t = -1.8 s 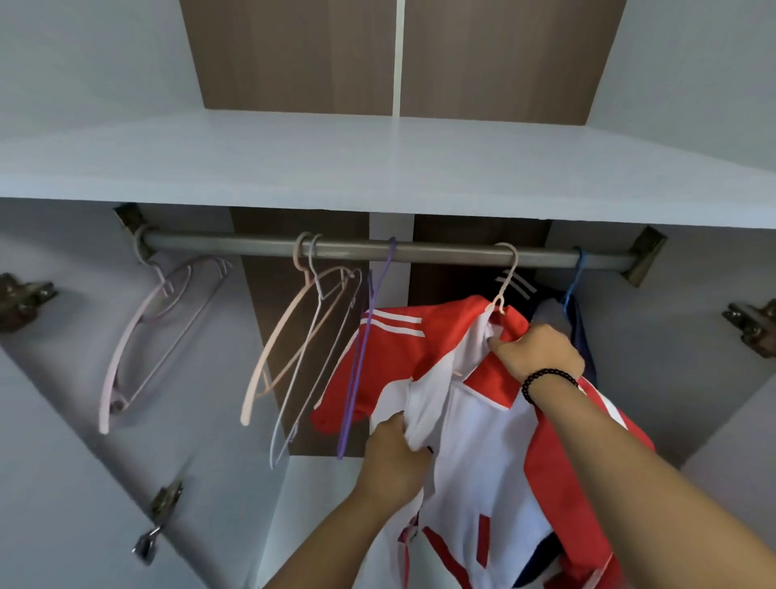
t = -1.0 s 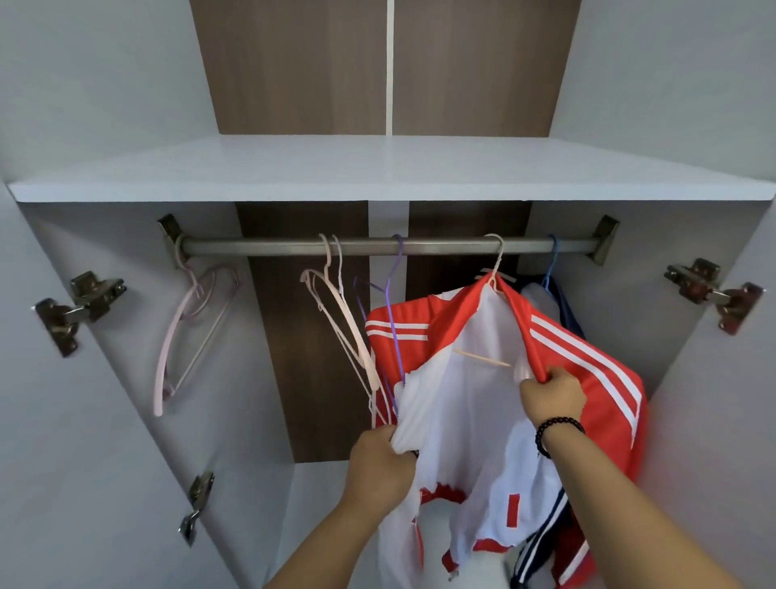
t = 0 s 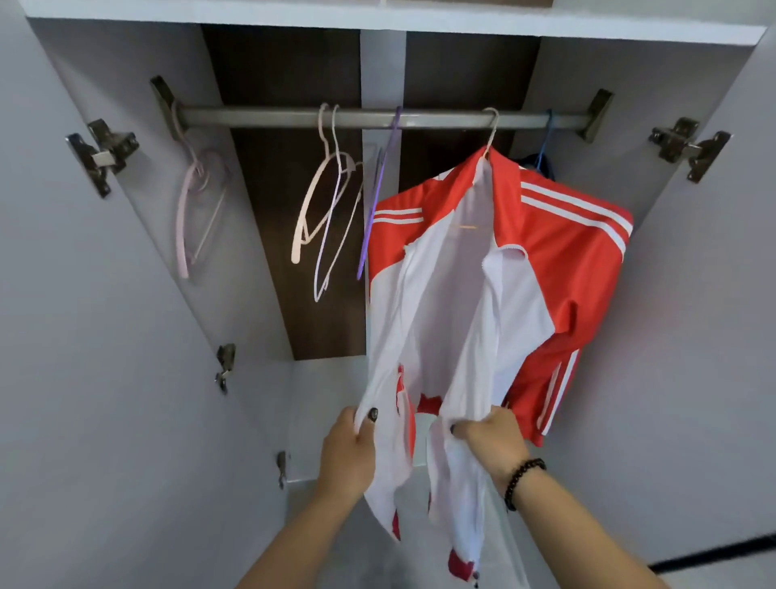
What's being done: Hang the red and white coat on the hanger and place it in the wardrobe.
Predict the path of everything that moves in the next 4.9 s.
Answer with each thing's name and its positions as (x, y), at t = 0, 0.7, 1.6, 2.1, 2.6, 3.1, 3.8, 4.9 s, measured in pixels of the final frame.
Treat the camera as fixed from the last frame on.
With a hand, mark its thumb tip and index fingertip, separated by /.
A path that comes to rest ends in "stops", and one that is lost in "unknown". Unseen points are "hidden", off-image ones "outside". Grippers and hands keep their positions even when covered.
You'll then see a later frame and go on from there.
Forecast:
red and white jacket: (479, 316) (528, 408) (529, 461) (467, 570) outside outside outside (444, 529)
left hand: (368, 410)/(372, 418) (404, 558)/(417, 559) outside outside outside outside outside outside
right hand: (456, 428)/(452, 425) outside outside outside outside outside outside outside

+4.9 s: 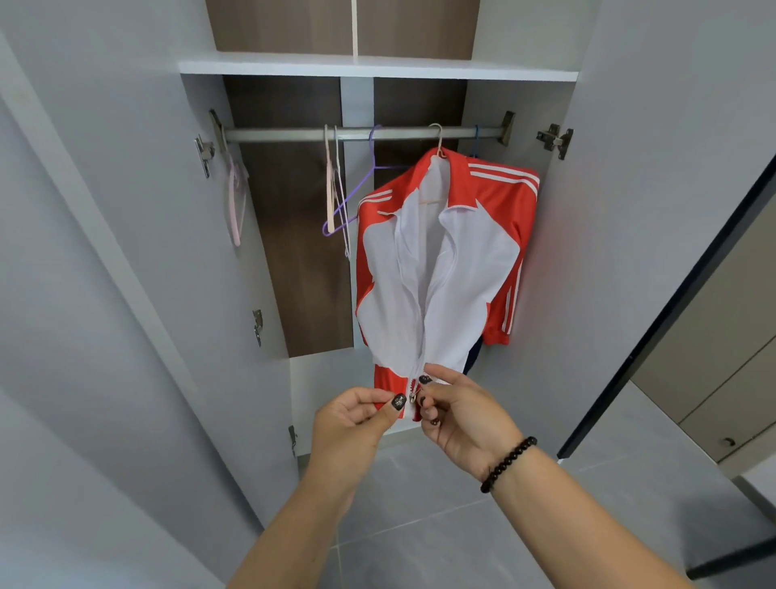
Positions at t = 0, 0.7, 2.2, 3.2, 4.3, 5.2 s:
red and white jacket: (436, 270) (412, 250) (418, 243) (478, 211) (432, 194) (443, 180)
left hand: (398, 402)/(393, 397) (379, 355)/(373, 349) (362, 362)/(350, 353) (434, 312)/(429, 316) (409, 277)/(401, 276) (417, 244)/(407, 243)
right hand: (419, 393)/(418, 370) (399, 337)/(403, 332) (416, 302)/(419, 294) (467, 266)/(470, 259) (437, 208)/(437, 202) (427, 201)/(425, 196)

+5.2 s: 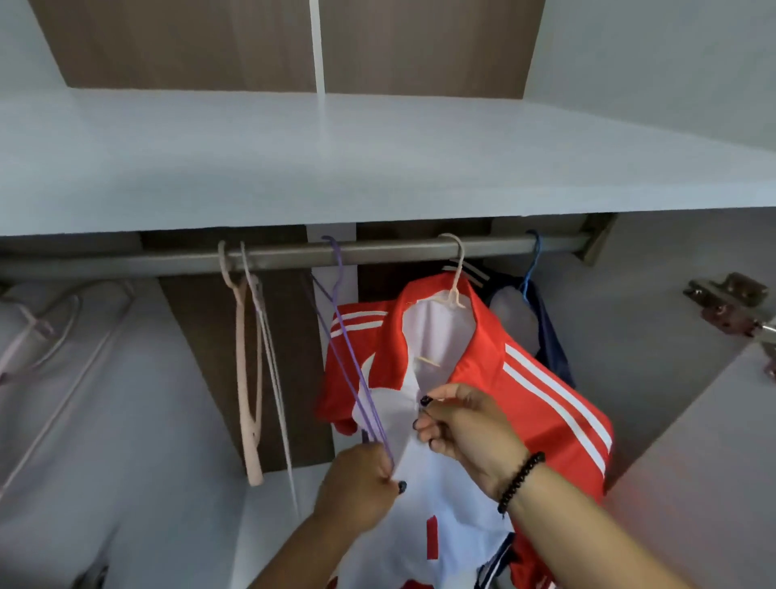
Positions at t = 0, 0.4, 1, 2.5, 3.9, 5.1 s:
red and white jacket: (461, 437) (495, 418) (492, 442) (488, 587) outside hidden
left hand: (405, 472)/(383, 476) (421, 425)/(429, 415) (468, 348)/(467, 336) outside/(477, 539) unknown
right hand: (425, 410)/(423, 401) (507, 350)/(499, 342) (475, 407)/(467, 383) outside unknown

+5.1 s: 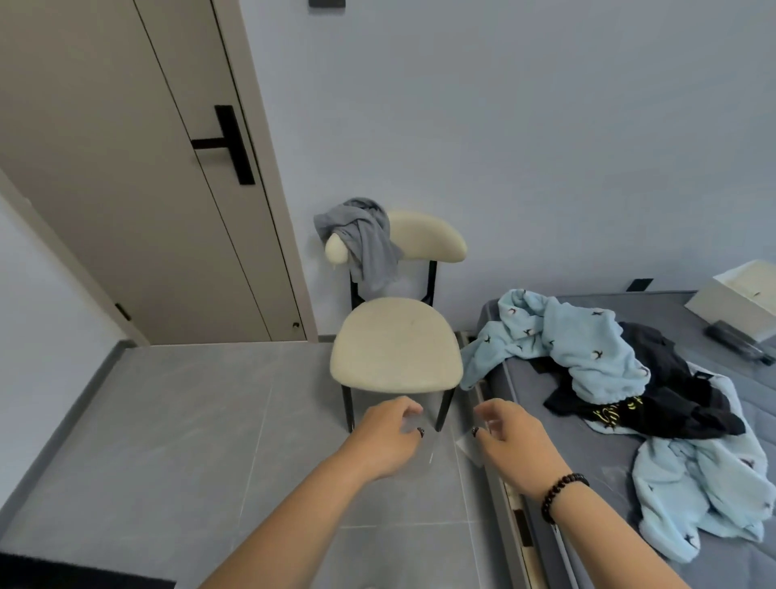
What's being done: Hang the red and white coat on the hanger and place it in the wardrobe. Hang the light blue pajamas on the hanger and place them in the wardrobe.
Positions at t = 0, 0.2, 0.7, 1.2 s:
left hand: (415, 426)/(421, 403) (423, 391)/(431, 373) (512, 381)/(518, 372) (598, 436)/(603, 432)
right hand: (478, 426)/(473, 407) (477, 391)/(473, 375) (573, 400)/(569, 391) (648, 477)/(651, 471)

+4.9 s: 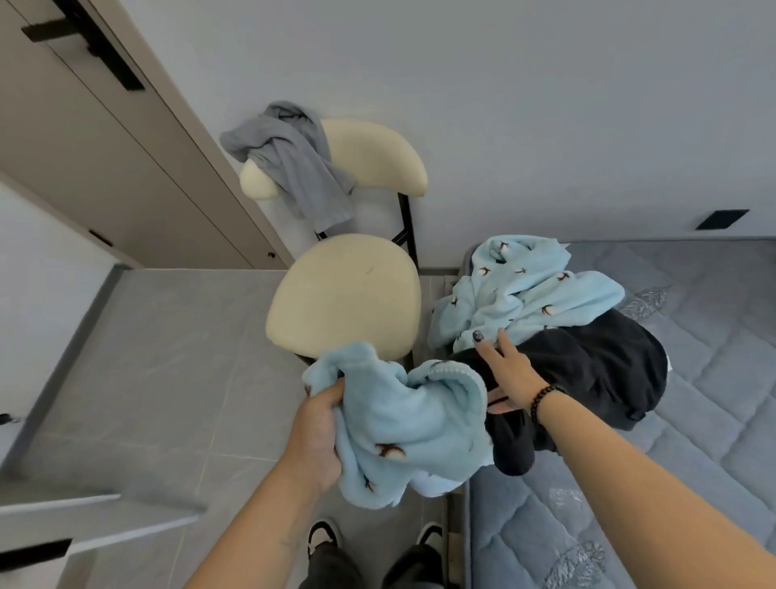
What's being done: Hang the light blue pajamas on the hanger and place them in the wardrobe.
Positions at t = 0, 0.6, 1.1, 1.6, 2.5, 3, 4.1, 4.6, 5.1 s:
light blue pajama top: (403, 423) (383, 356) (404, 329) (441, 280) (379, 413) (290, 275) hidden hidden (430, 236)
black shirt with yellow print: (582, 376) (573, 356) (557, 359) (557, 359) (557, 359) (557, 359) (557, 359) (560, 330) (574, 317)
light blue pajama pants: (519, 291) (519, 291) (519, 291) (519, 291) (519, 291) (519, 291) (519, 291) (526, 182) (581, 196)
left hand: (361, 373)/(381, 387) (298, 297)/(326, 294) (337, 259)/(370, 265) (351, 295)/(370, 290) (337, 337)/(340, 329) (216, 212)/(223, 210) unknown
right hand: (469, 345)/(494, 331) (604, 301)/(609, 304) (454, 383)/(470, 330) (583, 147)/(601, 121) (411, 422)/(411, 347) (332, 300)/(379, 240) (466, 290)/(485, 250) (574, 235)/(563, 233) (572, 259)/(580, 247)

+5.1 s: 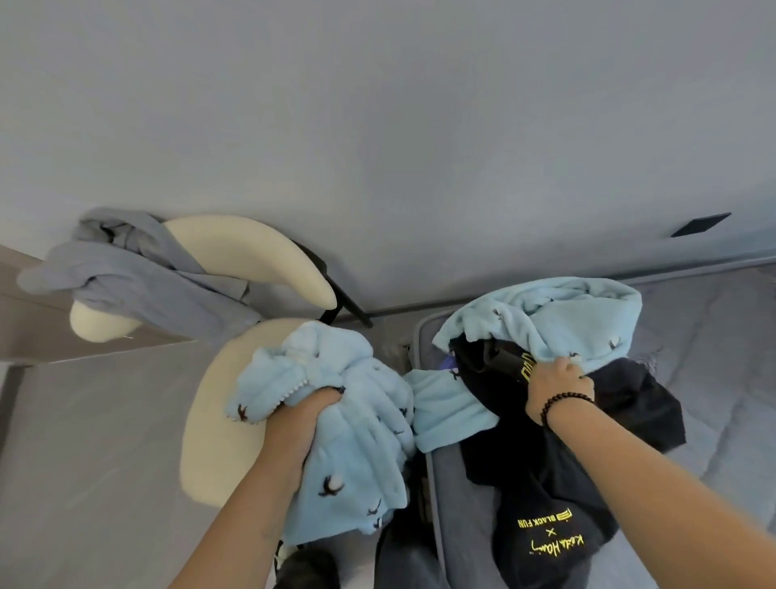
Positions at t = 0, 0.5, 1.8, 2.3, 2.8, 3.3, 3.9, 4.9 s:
light blue pajama top: (337, 425) (280, 455) hidden hidden hidden hidden hidden hidden
black shirt with yellow print: (552, 455) (562, 471) hidden hidden hidden hidden hidden hidden
light blue pajama pants: (540, 328) (551, 342) hidden hidden hidden hidden hidden hidden
left hand: (339, 388)/(325, 388) (264, 430)/(265, 378) unknown
right hand: (539, 394)/(547, 363) (319, 405)/(279, 361) unknown

